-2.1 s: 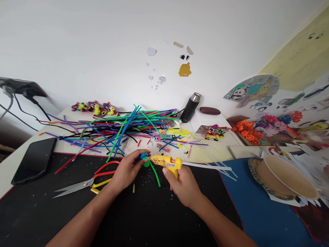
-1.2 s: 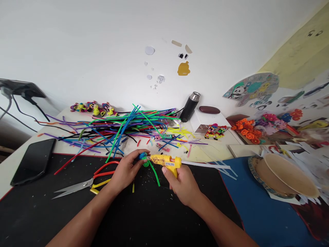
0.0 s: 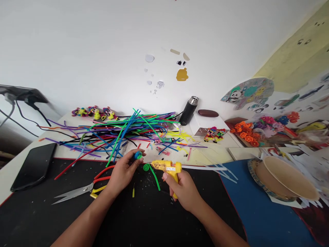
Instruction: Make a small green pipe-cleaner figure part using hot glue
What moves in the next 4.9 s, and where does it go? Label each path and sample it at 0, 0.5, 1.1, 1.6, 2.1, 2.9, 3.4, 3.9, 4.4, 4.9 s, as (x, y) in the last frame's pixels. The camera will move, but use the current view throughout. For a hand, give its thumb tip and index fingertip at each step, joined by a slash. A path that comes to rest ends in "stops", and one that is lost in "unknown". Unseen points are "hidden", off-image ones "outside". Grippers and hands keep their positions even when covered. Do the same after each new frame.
yellow hot glue gun: (170, 168) (182, 170) (177, 171) (175, 173) (181, 173) stops
blue and green pipe-cleaner figure body: (138, 156) (136, 155) (138, 156) (139, 157) (137, 154) (139, 156) (139, 156) (138, 155) (143, 159) (143, 161)
green pipe cleaner with a coiled end: (153, 172) (153, 172) (153, 172) (153, 172) (147, 167) (146, 167) (150, 180) (148, 176) (145, 174) (145, 174)
left hand: (143, 157)/(144, 152) (143, 157)/(143, 151) (145, 158)/(145, 154) (144, 158)/(145, 154) (142, 156)/(143, 151) (142, 158)/(144, 152) (143, 158)/(145, 153) (142, 157)/(144, 152) (144, 163)/(148, 157) (145, 164)/(149, 158)
right hand: (162, 173)/(166, 185) (181, 166)/(175, 175) (173, 167)/(170, 177) (175, 178)/(184, 190) (146, 170)/(150, 167) (147, 169)/(150, 164) (147, 170)/(149, 168) (147, 162)/(152, 164) (148, 156)/(153, 160) (148, 155)/(153, 160)

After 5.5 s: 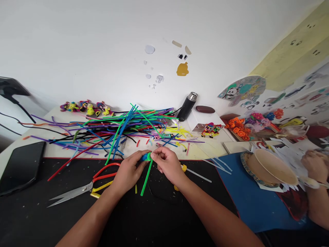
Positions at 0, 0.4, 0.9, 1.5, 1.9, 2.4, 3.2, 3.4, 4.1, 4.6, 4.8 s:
left hand: (147, 161)/(151, 153) (144, 160)/(151, 150) (144, 159)/(150, 148) (143, 160)/(150, 146) (144, 161)/(152, 153) (144, 159)/(148, 150) (146, 161)/(153, 151) (145, 161)/(153, 151) (143, 161)/(147, 144) (140, 161)/(147, 143) (140, 161)/(147, 143)

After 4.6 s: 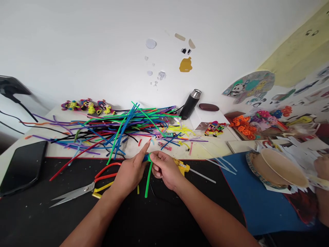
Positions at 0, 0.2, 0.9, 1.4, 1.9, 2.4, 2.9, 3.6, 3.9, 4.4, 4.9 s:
green pipe cleaner with a coiled end: (149, 174) (149, 174) (151, 173) (152, 172) (153, 171) (155, 170) (157, 170) (154, 158) (154, 159) (155, 162) (159, 163)
left hand: (142, 161)/(149, 142) (142, 161)/(149, 143) (144, 161)/(148, 142) (144, 161)/(147, 143) (146, 161)/(148, 143) (148, 163)/(153, 146) (150, 162)/(156, 150) (148, 159)/(150, 149) stops
right hand: (150, 154)/(150, 158) (150, 154)/(150, 157) (154, 151)/(154, 159) (152, 152)/(152, 158) (152, 152)/(151, 158) (148, 158)/(151, 159) (149, 157)/(152, 159) (151, 160)/(153, 163) (150, 163)/(152, 164) (155, 170)/(155, 168) (164, 159)/(158, 168)

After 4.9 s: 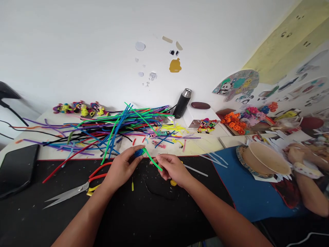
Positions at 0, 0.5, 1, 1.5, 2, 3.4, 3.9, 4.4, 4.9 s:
blue and green pipe-cleaner figure body: (139, 152) (143, 158) (143, 158) (144, 159) (140, 154) (143, 158) stops
green pipe cleaner with a coiled end: (152, 159) (155, 169) (150, 172) (148, 173) (139, 166) (138, 146) (135, 147) stops
left hand: (142, 157)/(144, 148) (147, 162)/(152, 153) (146, 161)/(146, 148) (146, 162)/(146, 158) (144, 156)/(142, 152) (144, 154)/(146, 151) (147, 158)/(145, 158) (148, 160)/(145, 160) (149, 162)/(144, 161)
right hand: (156, 155)/(152, 165) (149, 156)/(149, 155) (148, 157)/(149, 156) (148, 159)/(150, 159) (151, 152)/(150, 156) (149, 152)/(147, 152) (149, 152)/(146, 152) stops

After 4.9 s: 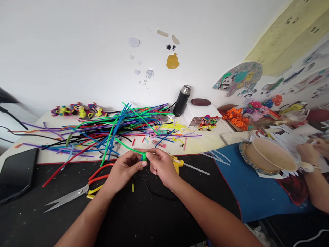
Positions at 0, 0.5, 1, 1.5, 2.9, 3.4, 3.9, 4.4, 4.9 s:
green pipe cleaner with a coiled end: (133, 150) (133, 150) (133, 150) (132, 151) (132, 157) (131, 157) (133, 157) (143, 171) (141, 171)
left hand: (148, 163)/(144, 162) (148, 162)/(144, 161) (148, 160)/(145, 147) (147, 162)/(143, 159) (147, 161)/(147, 153) (146, 160)/(146, 153) (145, 160)/(147, 151) (144, 160)/(145, 153) (143, 159)/(145, 155)

